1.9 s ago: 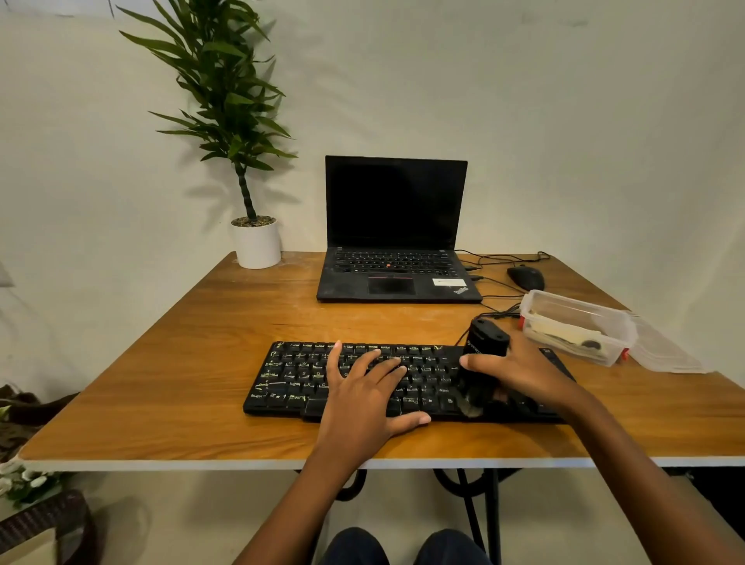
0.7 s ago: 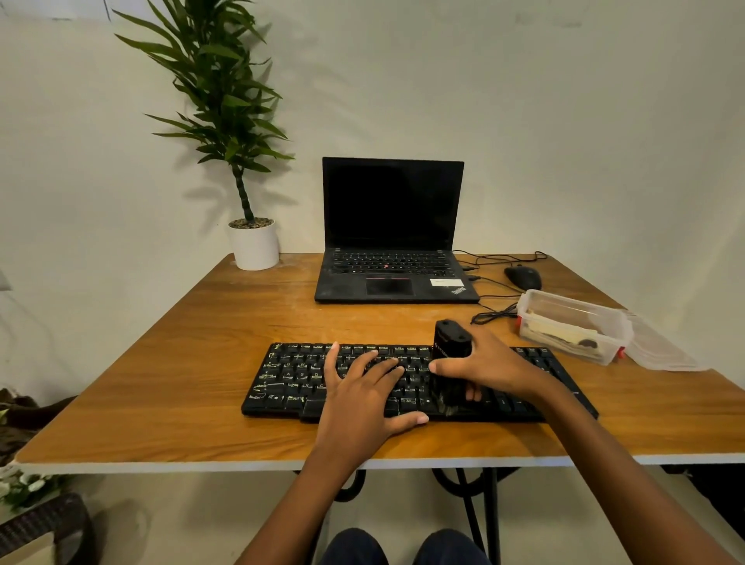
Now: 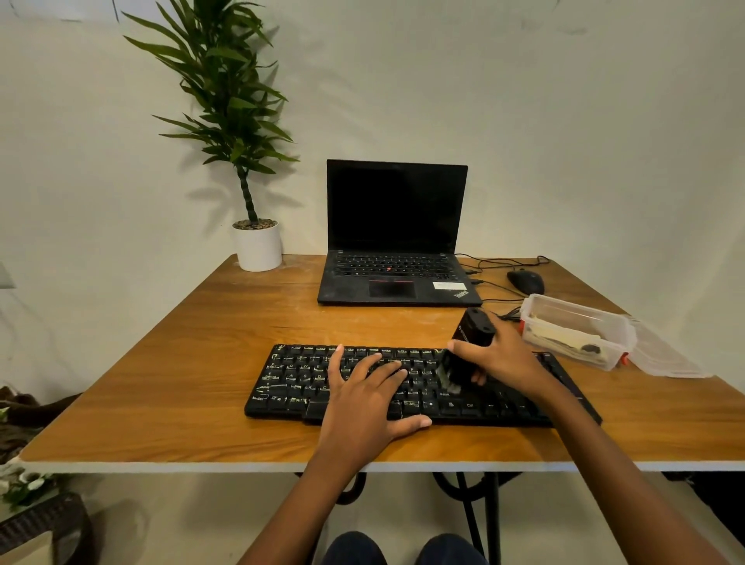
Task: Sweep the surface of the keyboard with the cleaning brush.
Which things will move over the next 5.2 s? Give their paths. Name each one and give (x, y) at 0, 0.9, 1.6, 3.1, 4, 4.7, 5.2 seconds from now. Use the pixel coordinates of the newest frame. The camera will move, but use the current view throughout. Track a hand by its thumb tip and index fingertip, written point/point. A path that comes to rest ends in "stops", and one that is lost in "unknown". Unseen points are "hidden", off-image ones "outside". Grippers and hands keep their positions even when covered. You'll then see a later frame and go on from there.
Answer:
black cleaning brush: (466, 347) (455, 344) (441, 335) (449, 322) (432, 324) (434, 326) (447, 327)
right hand: (444, 341)/(456, 328) (434, 337)/(445, 324) (421, 327)/(429, 320) (431, 313)/(443, 303) (413, 316)/(426, 304) (414, 320)/(425, 310) (428, 320)/(442, 306)

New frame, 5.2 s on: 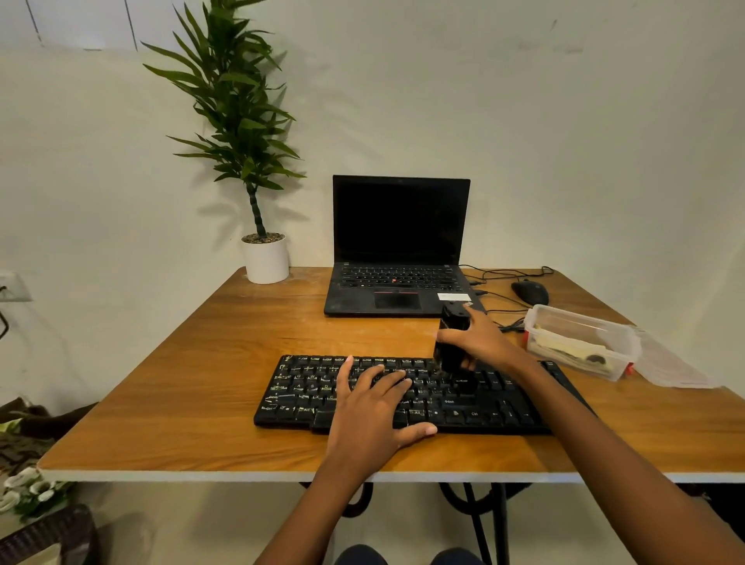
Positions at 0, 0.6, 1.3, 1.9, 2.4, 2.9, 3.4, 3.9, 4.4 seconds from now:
black cleaning brush: (452, 338) (443, 352) (448, 350) (443, 353) (442, 359) (437, 374) (437, 365) (438, 338) (453, 355)
right hand: (432, 331)/(447, 317) (422, 346)/(434, 328) (427, 344)/(439, 328) (418, 344)/(433, 334) (416, 344)/(433, 335) (409, 360)/(422, 350) (413, 355)/(428, 350) (419, 326)/(436, 322) (433, 343)/(442, 338)

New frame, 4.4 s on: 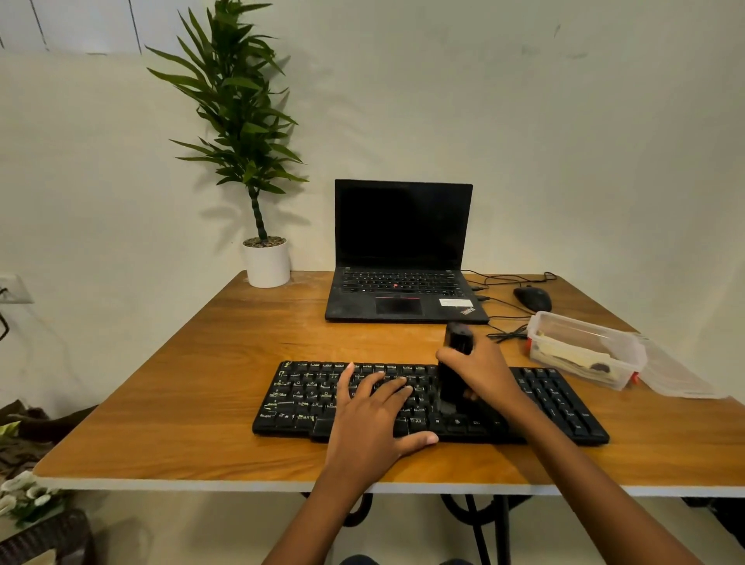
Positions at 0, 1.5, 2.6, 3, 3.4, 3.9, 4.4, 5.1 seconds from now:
black cleaning brush: (455, 362) (470, 337) (432, 340) (428, 339) (428, 341) (429, 338) (431, 341) (426, 355)
right hand: (434, 350)/(444, 346) (455, 322)/(465, 318) (417, 329)/(427, 321) (412, 330)/(422, 321) (410, 333)/(422, 323) (409, 331)/(424, 313) (411, 330)/(425, 323) (404, 345)/(418, 338)

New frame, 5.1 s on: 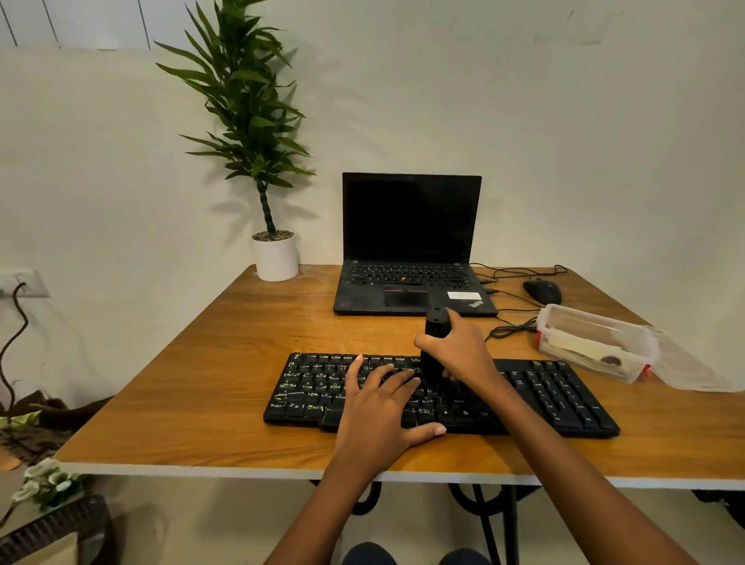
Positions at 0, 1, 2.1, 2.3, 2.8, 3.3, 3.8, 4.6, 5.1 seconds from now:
black cleaning brush: (434, 346) (442, 347) (441, 352) (437, 357) (443, 363) (434, 376) (441, 366) (507, 340) (424, 324)
left hand: (446, 415)/(415, 396) (447, 414)/(415, 396) (446, 415)/(413, 395) (446, 416)/(414, 395) (446, 416)/(414, 392) (447, 420)/(414, 392) (449, 418)/(415, 396) (410, 415)/(383, 376) (404, 420)/(368, 384)
right hand: (412, 336)/(427, 330) (422, 340)/(434, 332) (417, 347)/(435, 342) (415, 349)/(431, 345) (422, 352)/(437, 347) (410, 362)/(425, 354) (418, 357)/(434, 350) (499, 321)/(507, 323) (405, 324)/(418, 310)

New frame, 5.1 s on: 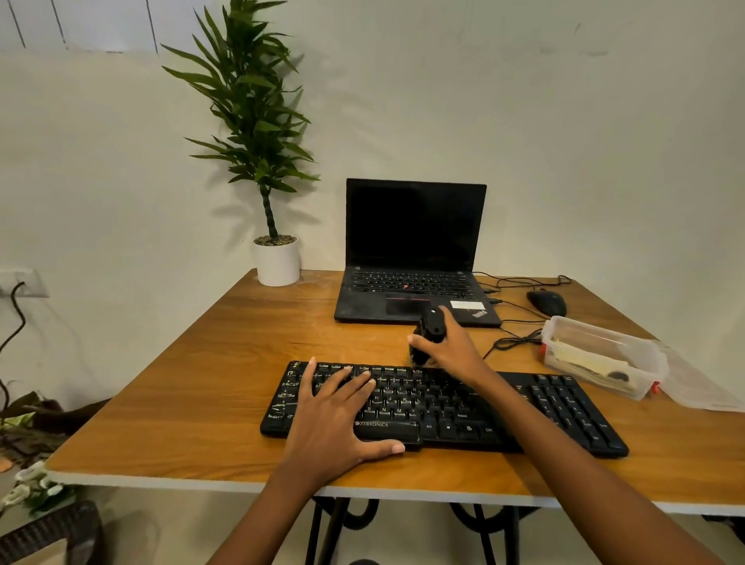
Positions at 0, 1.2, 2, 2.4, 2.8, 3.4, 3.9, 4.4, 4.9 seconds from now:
black cleaning brush: (427, 335) (424, 336) (423, 341) (422, 345) (421, 340) (422, 349) (425, 348) (425, 350) (417, 358)
right hand: (408, 335)/(421, 320) (407, 330)/(416, 319) (406, 336)/(414, 324) (404, 339)/(412, 328) (403, 336)/(413, 319) (402, 339)/(416, 332) (405, 344)/(419, 330) (408, 342)/(419, 330) (400, 351)/(410, 343)

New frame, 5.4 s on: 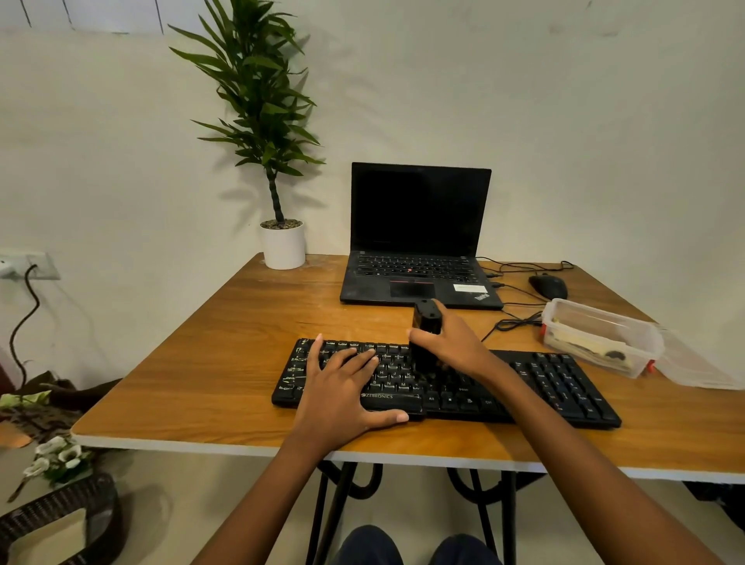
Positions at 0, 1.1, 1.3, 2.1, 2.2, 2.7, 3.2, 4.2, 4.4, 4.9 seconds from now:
black cleaning brush: (425, 338) (421, 355) (432, 348) (433, 370) (432, 370) (357, 364) (353, 363) (383, 361) (418, 364) (457, 320)
left hand: (409, 406)/(373, 372) (408, 404)/(372, 373) (408, 403)/(372, 372) (385, 405)/(353, 368) (360, 407)/(328, 352) (347, 417)/(297, 325) (344, 418)/(293, 322) (346, 417)/(293, 322) (345, 417)/(293, 323) (359, 400)/(335, 339)
right hand: (407, 329)/(416, 322) (398, 343)/(413, 334) (408, 338)/(423, 331) (412, 356)/(423, 348) (410, 358)/(421, 349) (335, 358)/(343, 344) (330, 359)/(338, 341) (361, 356)/(367, 343) (394, 357)/(400, 346) (451, 300)/(454, 299)

